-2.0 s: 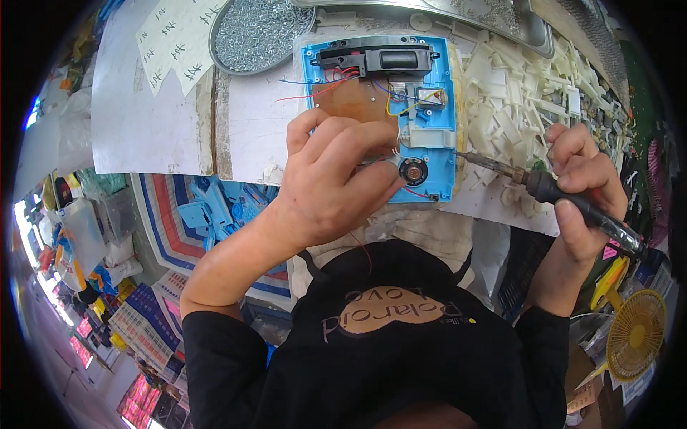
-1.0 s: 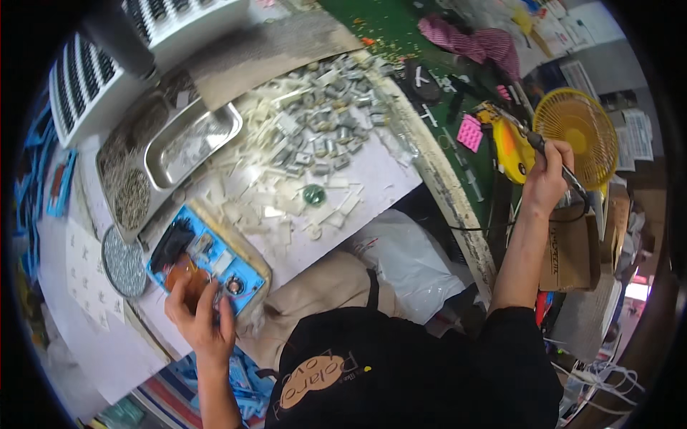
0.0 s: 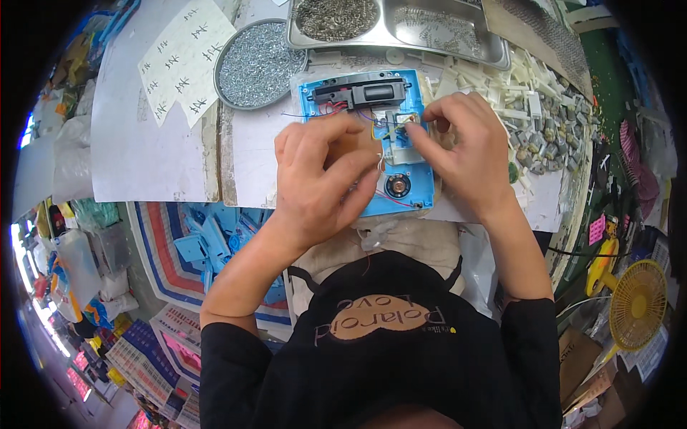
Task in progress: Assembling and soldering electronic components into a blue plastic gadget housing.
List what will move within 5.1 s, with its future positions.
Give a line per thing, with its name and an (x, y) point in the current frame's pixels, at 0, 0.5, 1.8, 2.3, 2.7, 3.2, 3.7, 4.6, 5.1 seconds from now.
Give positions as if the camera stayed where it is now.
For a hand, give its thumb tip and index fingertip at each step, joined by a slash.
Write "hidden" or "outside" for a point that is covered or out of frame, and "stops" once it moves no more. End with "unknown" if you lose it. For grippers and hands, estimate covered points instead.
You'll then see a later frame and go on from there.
black soldering iron: (619, 206) (619, 206) (619, 206) (623, 208) (630, 251) (355, 52) (324, 57) (417, 151) (405, 145)
red and blue wire pair: (306, 117) hidden (318, 118) (377, 109) (369, 115) (368, 107) (365, 111) (361, 109) (360, 107)
left hand: (367, 176)/(373, 158) (381, 123)/(385, 109) (305, 133)/(304, 117) (372, 120)/(370, 112) (361, 122)/(361, 116) (359, 122)/(362, 117) (363, 125)/(360, 118) (352, 117)/(346, 115) (352, 116)/(346, 115)
right hand: (419, 127)/(435, 125) (413, 119)/(431, 115) (424, 118)/(428, 105) (636, 226)/(630, 216) (640, 268)/(636, 254) (395, 114)/(387, 69) (386, 112)/(371, 68) (452, 180)/(459, 155) (446, 176)/(450, 156)

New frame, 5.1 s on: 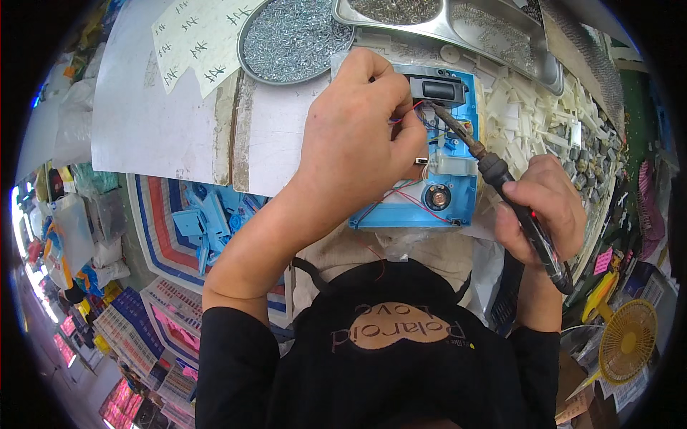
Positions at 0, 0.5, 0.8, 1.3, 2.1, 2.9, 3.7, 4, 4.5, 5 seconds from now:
black soldering iron: (502, 180) (502, 176) (501, 172) (504, 170) (544, 203) hidden (633, 231) stops
left hand: (402, 112)/(395, 109) (401, 112)/(395, 109) (402, 112)/(396, 109) (410, 117)/(399, 115) (399, 110)/(392, 109) (389, 109)/(382, 109) (437, 142)/(447, 121) (439, 137)/(445, 117) (432, 147)/(454, 133) (428, 135)/(447, 116)
right hand: (495, 199)/(511, 183) (499, 195)/(509, 175) (498, 192)/(508, 171) (501, 192)/(513, 167) (544, 230)/(561, 202) (645, 252)/(644, 244) (474, 128)/(486, 127) (498, 139)/(499, 132) (486, 140)/(489, 131) (484, 147)/(478, 134)

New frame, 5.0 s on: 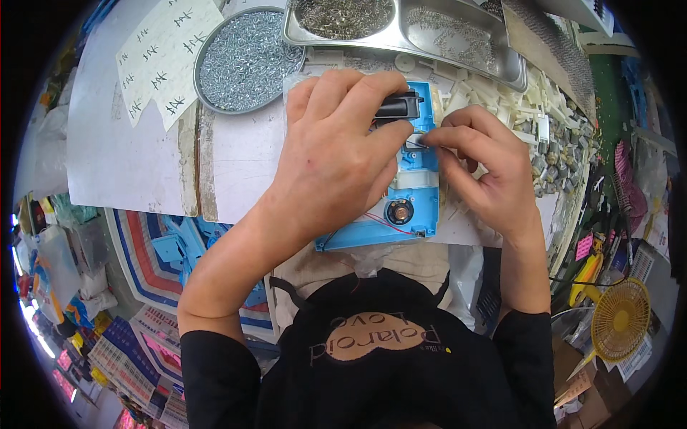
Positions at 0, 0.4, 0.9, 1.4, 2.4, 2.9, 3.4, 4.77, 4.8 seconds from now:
left hand: (385, 151)/(403, 130) (394, 151)/(406, 130) (394, 154)/(403, 140) (394, 154)/(402, 140) (392, 158)/(403, 143) (392, 158)/(402, 142) (394, 155)/(403, 142) (393, 133)/(398, 118) (395, 130)/(400, 115)
right hand: (444, 156)/(437, 144) (441, 152)/(435, 137) (444, 152)/(441, 134) (442, 153)/(434, 125) (425, 146)/(446, 145) (435, 147)/(445, 145) (435, 146)/(446, 137) (425, 144)/(433, 141) (423, 144)/(433, 140)

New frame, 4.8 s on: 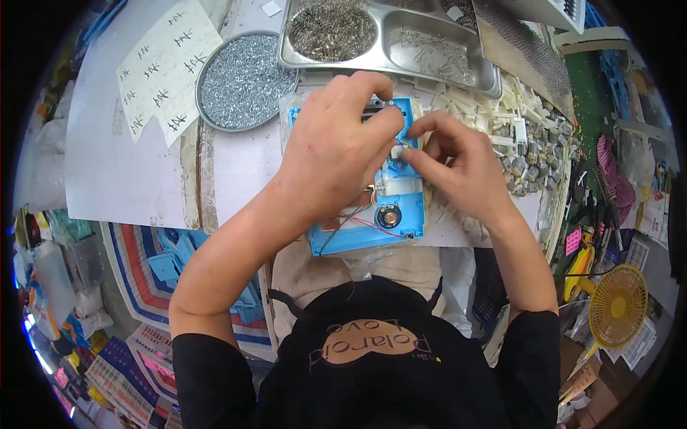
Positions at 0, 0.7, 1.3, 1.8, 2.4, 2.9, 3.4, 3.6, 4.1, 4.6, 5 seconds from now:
left hand: (383, 143)/(386, 128) (376, 155)/(377, 133) (253, 157)/(233, 136) (240, 176)/(221, 166) (234, 194)/(211, 180) (229, 220)/(209, 201) (219, 202)/(200, 184) (166, 202)/(138, 182) unknown
right hand: (409, 154)/(418, 150) (584, 66)/(586, 76) (614, 86)/(613, 92) (647, 179)/(642, 171) (593, 15)/(592, 17) unknown

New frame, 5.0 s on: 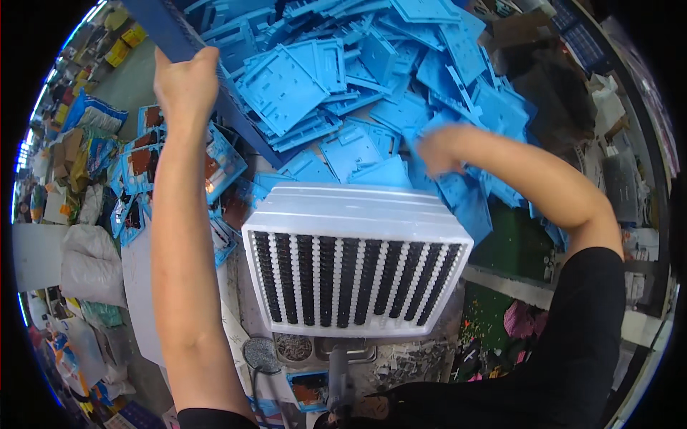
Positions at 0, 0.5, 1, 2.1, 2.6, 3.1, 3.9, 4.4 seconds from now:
large dark blue crate: (215, 75) (187, 54) (189, 54) (200, 65) (217, 71) (210, 54) (192, 62) (199, 57)
heap of light blue plastic panels: (429, 86) (372, 31) (392, 33) (390, 54) (451, 120) (412, 87) (412, 87) (344, 33)
left hand: (207, 47)/(187, 41) (209, 53)/(180, 39) (215, 49)/(183, 31) (224, 58)/(184, 41) (226, 48)/(189, 44) (238, 51)/(189, 35) (224, 65)/(187, 44) (229, 57)/(196, 44)
right hand: (438, 175)/(443, 168) (352, 29)/outside (364, 11)/(355, 2) (363, 31)/(346, 19) (495, 99)/(477, 88) (524, 179)/(524, 154) (259, 19)/outside (242, 36)/(229, 28)

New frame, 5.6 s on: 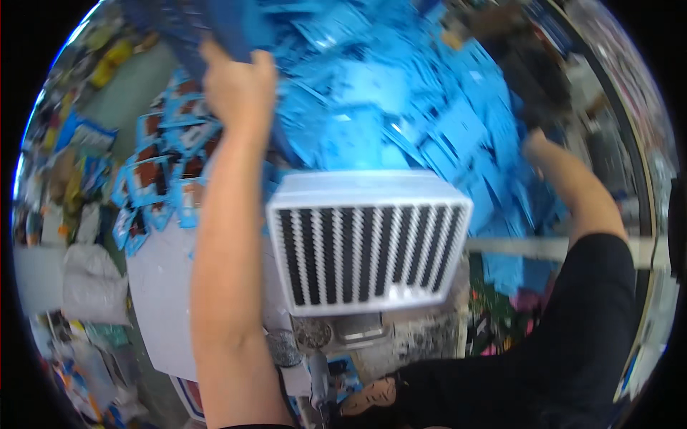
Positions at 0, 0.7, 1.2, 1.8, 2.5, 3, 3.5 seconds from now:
large dark blue crate: (236, 45) (243, 53) (245, 57) (243, 37) (250, 50) (239, 55) (230, 50)
heap of light blue plastic panels: (403, 91) (358, 35) (357, 43) (451, 123) (385, 50) (396, 72) (430, 110)
left hand: (255, 53)/(210, 41) (258, 56)/(227, 40) (259, 53)/(234, 43) (266, 38)/(216, 41) (266, 49)/(234, 43) (257, 53)/(226, 48) (257, 51)/(222, 51)
right hand: (523, 155)/(515, 147) (278, 11)/outside (327, 28)/(304, 17) (535, 126)/(517, 105) (286, 71)/(278, 54) (400, 106)/(381, 83) (519, 171)/(507, 147)

